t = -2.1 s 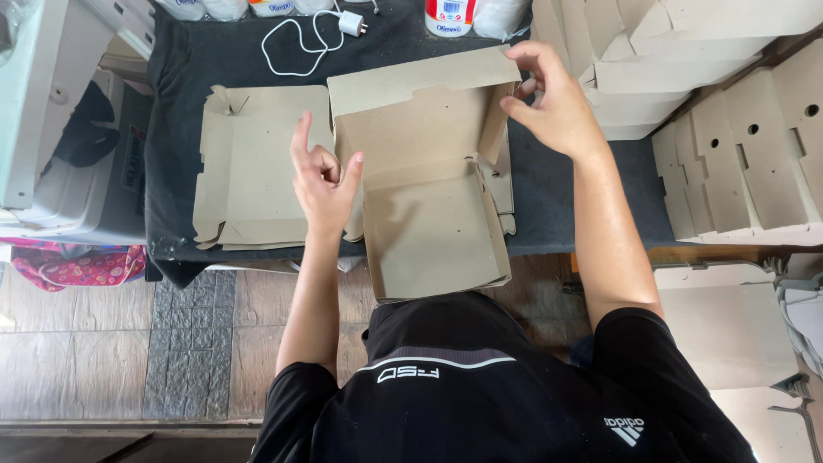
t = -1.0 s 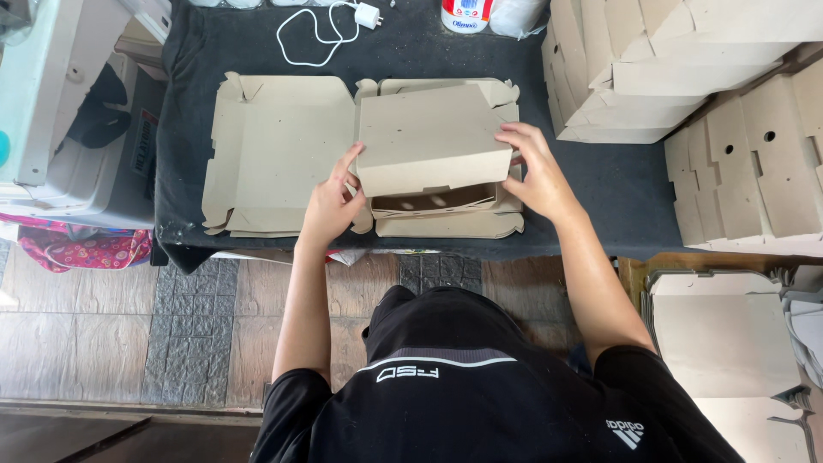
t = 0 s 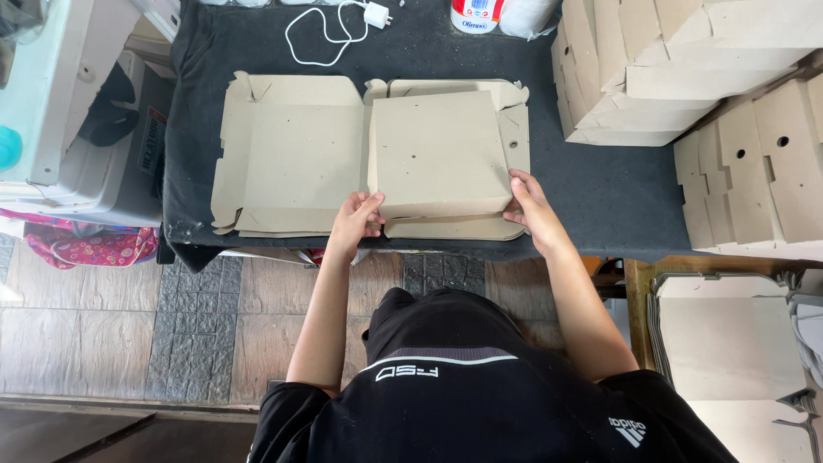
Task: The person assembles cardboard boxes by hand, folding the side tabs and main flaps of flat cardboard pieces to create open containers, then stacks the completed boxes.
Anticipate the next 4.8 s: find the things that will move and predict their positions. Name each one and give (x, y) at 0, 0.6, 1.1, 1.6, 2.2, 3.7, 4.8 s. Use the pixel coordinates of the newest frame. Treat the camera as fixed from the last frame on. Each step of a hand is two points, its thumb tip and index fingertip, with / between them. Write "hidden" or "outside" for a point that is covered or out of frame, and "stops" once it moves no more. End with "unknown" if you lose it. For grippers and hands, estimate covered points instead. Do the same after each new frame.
brown cardboard pizza box: (437, 153) (439, 151) (503, 165) (605, 205) (648, 194) (636, 196) (636, 196)
brown cardboard pizza box: (358, 154) (358, 154) (358, 154) (358, 154) (358, 154) (362, 91) (51, 59)
left hand: (380, 193)/(376, 198) (390, 204)/(379, 199) (426, 212)/(419, 185) (518, 194)/(512, 167) (581, 231)/(584, 201) (460, 218)/(464, 213) (466, 182)/(470, 188)
right hand: (517, 179)/(512, 172) (496, 202)/(501, 183) (542, 230)/(542, 208) (579, 279)/(576, 269) (613, 246)/(596, 255) (517, 224)/(526, 220) (458, 222)/(473, 190)

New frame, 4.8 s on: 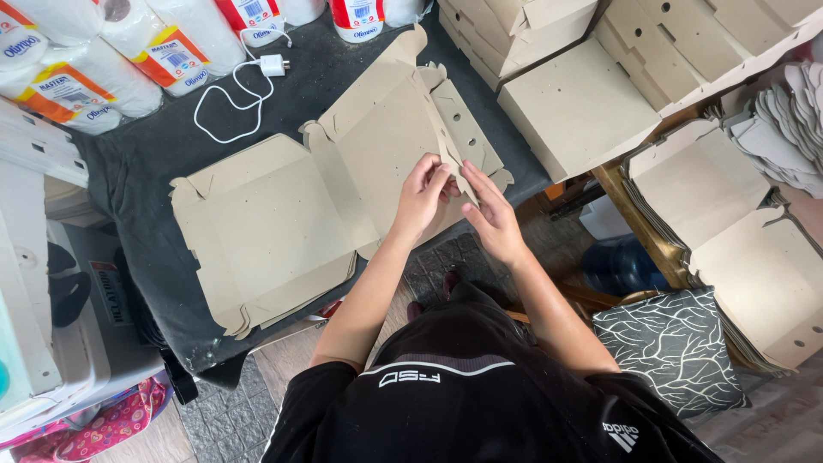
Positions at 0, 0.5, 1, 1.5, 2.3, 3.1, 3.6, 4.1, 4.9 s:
brown cardboard pizza box: (341, 186) (341, 188) (337, 191) (334, 192) (339, 185) (338, 182) (339, 182) (329, 178) (299, 153)
left hand: (448, 166)/(453, 170) (442, 196)/(444, 197) (444, 203)/(447, 208) (445, 217)/(448, 214) (430, 229)/(414, 242) (418, 221)/(406, 244) (421, 210)/(418, 217) (391, 198)/(388, 195) (334, 145)/(330, 131)
right hand: (462, 203)/(461, 169) (459, 198)/(460, 184) (453, 202)/(461, 186) (447, 208)/(457, 177) (417, 47)/(403, 43) (363, 59)/(360, 70) (375, 72)/(364, 72) (388, 50)/(375, 39) (393, 192)/(377, 118)

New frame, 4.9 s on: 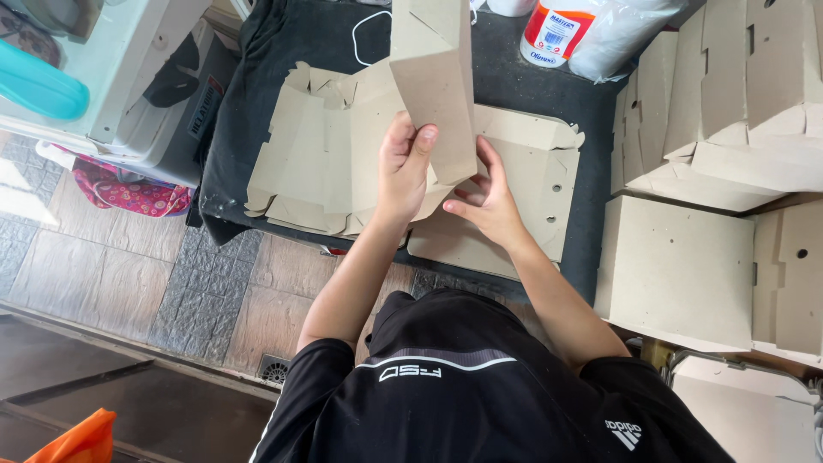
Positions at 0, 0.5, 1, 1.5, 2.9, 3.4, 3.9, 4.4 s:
brown cardboard pizza box: (399, 116) (405, 134) (418, 139) (421, 138) (420, 143) (419, 155) (420, 190) (418, 197)
left hand: (422, 132)/(429, 118) (462, 162)/(468, 149) (472, 164)/(460, 172) (467, 173)/(470, 165) (479, 182)/(467, 190) (479, 203)/(465, 202) (469, 253)/(473, 249) (489, 260)/(479, 258)
right hand: (439, 206)/(480, 138) (450, 198)/(482, 141) (457, 207)/(485, 152) (464, 191)/(494, 185) (479, 184)/(509, 182) (508, 183)/(509, 169) (573, 118)/(576, 110) (453, 147)/(446, 136)

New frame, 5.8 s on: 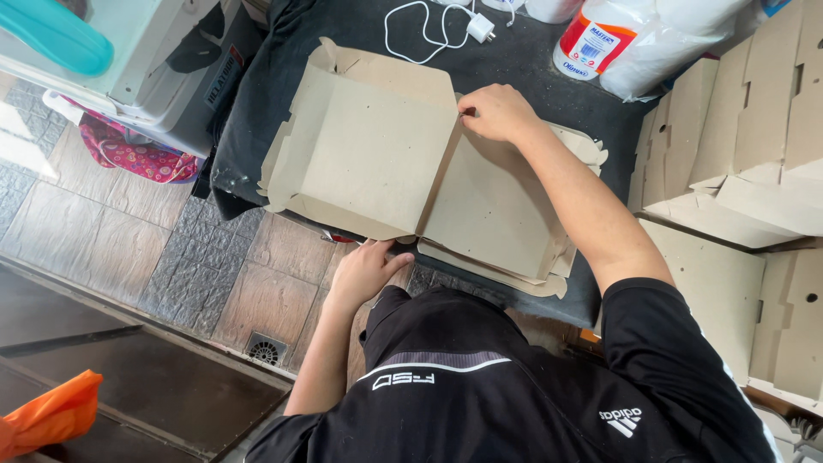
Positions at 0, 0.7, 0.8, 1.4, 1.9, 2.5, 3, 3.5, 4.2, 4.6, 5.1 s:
brown cardboard pizza box: (435, 174) (415, 142) (415, 142) (412, 145) (415, 147) (417, 145) (421, 149) (420, 155) (419, 154) (422, 157) (423, 161)
left hand: (410, 258)/(396, 247) (375, 176)/(369, 149) (375, 177)/(354, 134) (371, 181)/(356, 141) (368, 186)/(357, 146) (371, 186)/(363, 153) (374, 187)/(369, 153) (372, 191)/(367, 160) (372, 190)/(365, 161) (374, 191)/(371, 160) (380, 189)/(372, 159)
right hand: (465, 116)/(461, 121) (477, 117)/(484, 127) (477, 121)/(476, 124) (475, 154)/(476, 140) (483, 142)/(489, 146) (495, 130)/(497, 137) (489, 142)/(489, 150) (474, 169)/(481, 148) (486, 142)/(483, 136) (481, 152)/(479, 143) (483, 167)/(486, 150)

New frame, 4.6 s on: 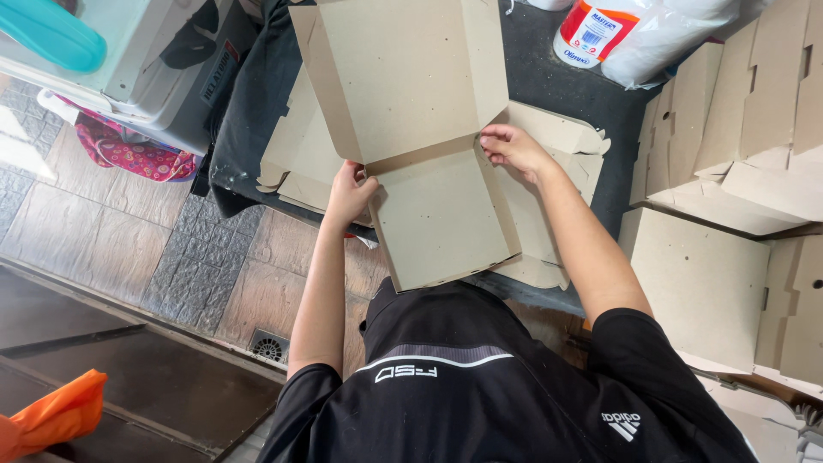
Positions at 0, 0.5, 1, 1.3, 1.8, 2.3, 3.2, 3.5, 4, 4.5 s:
brown cardboard pizza box: (419, 150) (420, 154) (412, 156) (410, 158) (425, 163) (430, 165) (435, 173) (434, 174) (433, 165) (432, 163)
left hand: (371, 185)/(368, 154) (377, 183)/(368, 153) (357, 167)/(325, 115) (325, 117)/(317, 90) (359, 138)/(349, 99) (384, 152)/(367, 114) (388, 147)/(367, 113) (386, 149)/(367, 113) (360, 156)/(354, 118) (351, 159)/(344, 122)
right hand: (479, 143)/(477, 134) (481, 159)/(483, 142) (491, 135)/(495, 95) (496, 89)/(492, 75) (417, 44)/(424, 4) (380, 69)/(397, 48) (383, 95)/(373, 53) (381, 99)/(375, 53) (560, 29)/(550, 8) (560, 79)/(570, 94)

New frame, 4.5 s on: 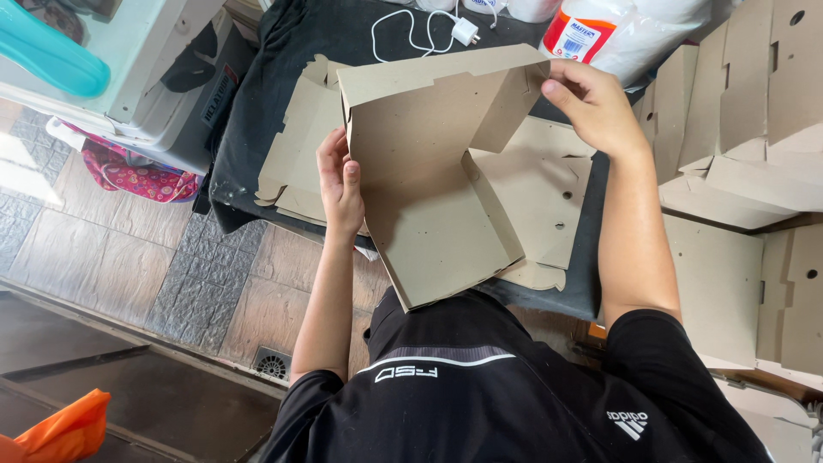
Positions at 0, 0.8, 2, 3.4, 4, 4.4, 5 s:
brown cardboard pizza box: (427, 167) (438, 174) (457, 162) (482, 177) (477, 177) (478, 179) (495, 200)
left hand: (349, 166)/(342, 132) (345, 148)/(349, 121) (378, 129)/(377, 102) (401, 209)/(424, 183) (432, 229)/(412, 196) (430, 231)/(411, 202) (426, 237)/(418, 206)
right hand: (546, 82)/(557, 96) (523, 79)/(534, 62) (545, 90)/(560, 25) (545, 233)/(564, 185) (548, 214)/(556, 211) (541, 219)/(556, 217) (522, 264)/(548, 239)

